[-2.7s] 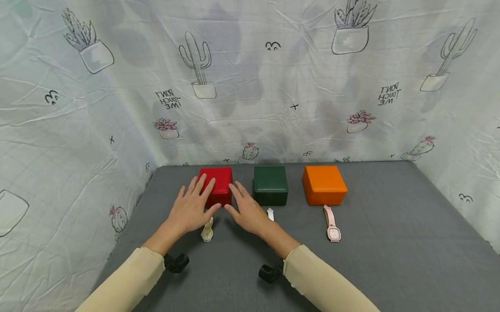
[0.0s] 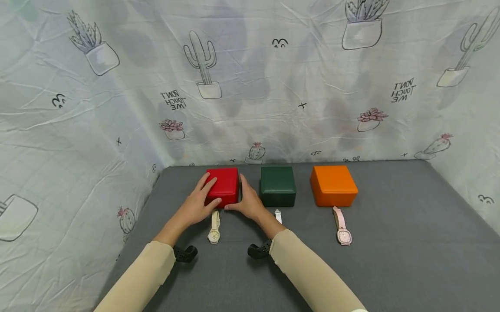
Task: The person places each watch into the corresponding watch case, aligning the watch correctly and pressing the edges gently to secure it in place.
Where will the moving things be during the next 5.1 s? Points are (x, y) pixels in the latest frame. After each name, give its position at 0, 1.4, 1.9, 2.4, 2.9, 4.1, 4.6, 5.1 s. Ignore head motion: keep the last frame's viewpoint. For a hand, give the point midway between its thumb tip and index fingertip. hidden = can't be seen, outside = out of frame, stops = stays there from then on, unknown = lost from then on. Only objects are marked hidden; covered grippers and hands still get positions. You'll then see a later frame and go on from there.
left hand: (214, 190) (207, 187) (205, 184) (206, 177) (207, 172) (208, 161) (207, 179) (213, 189)

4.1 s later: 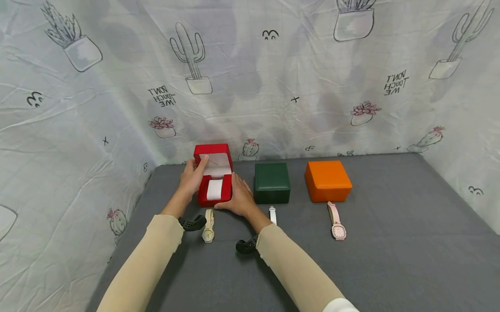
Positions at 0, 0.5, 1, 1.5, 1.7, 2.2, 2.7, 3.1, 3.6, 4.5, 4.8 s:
white watch cushion: (215, 189) (215, 189) (215, 189) (214, 189) (214, 188) (214, 189) (214, 189) (214, 188) (213, 185) (209, 177) (208, 178)
left hand: (200, 158) (200, 177) (206, 187) (210, 188) (212, 188) (212, 189) (214, 189) (214, 189) (213, 185) (206, 175) (204, 178)

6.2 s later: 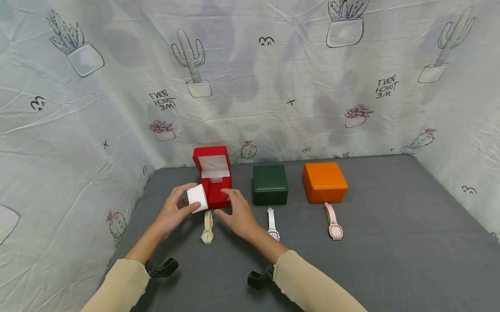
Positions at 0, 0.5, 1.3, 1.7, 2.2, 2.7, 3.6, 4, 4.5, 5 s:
white watch cushion: (198, 198) (193, 207) (191, 219) (193, 224) (192, 224) (193, 225) (200, 214) (206, 210) (209, 209) (210, 210)
cream and gold watch: (208, 231) (208, 231) (208, 231) (207, 230) (207, 232) (206, 231) (210, 215) (215, 212) (216, 209) (218, 209)
left hand: (194, 195) (190, 204) (189, 218) (189, 221) (189, 222) (192, 224) (197, 214) (205, 212) (209, 209) (207, 207)
right hand: (215, 202) (205, 218) (200, 227) (199, 229) (200, 231) (198, 233) (204, 214) (209, 208) (213, 203) (216, 202)

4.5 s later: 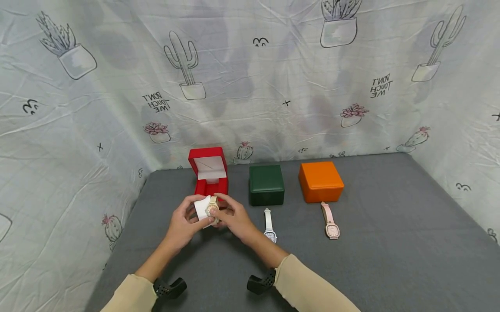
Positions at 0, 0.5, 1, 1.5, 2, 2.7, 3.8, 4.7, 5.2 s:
white watch cushion: (205, 210) (207, 211) (205, 209) (207, 211) (207, 212) (208, 212) (210, 211) (216, 209) (218, 205)
cream and gold watch: (212, 210) (214, 210) (216, 209) (216, 209) (214, 211) (216, 211) (217, 211) (223, 207) (225, 203)
right hand: (209, 204) (213, 203) (213, 205) (212, 205) (211, 206) (212, 207) (214, 205) (219, 205) (221, 199)

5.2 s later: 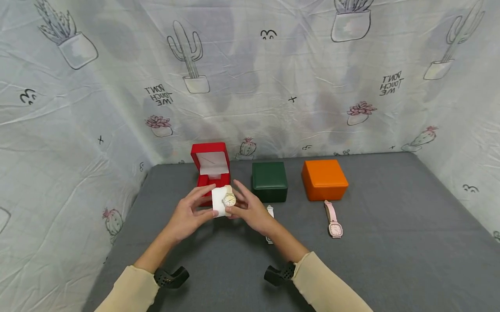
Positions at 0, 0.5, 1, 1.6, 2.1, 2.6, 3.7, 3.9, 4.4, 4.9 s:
white watch cushion: (221, 202) (223, 204) (222, 204) (223, 205) (225, 204) (225, 205) (228, 204) (227, 205) (222, 201) (215, 193)
cream and gold watch: (229, 200) (229, 202) (227, 201) (228, 203) (227, 203) (226, 203) (228, 202) (227, 203) (221, 199) (213, 191)

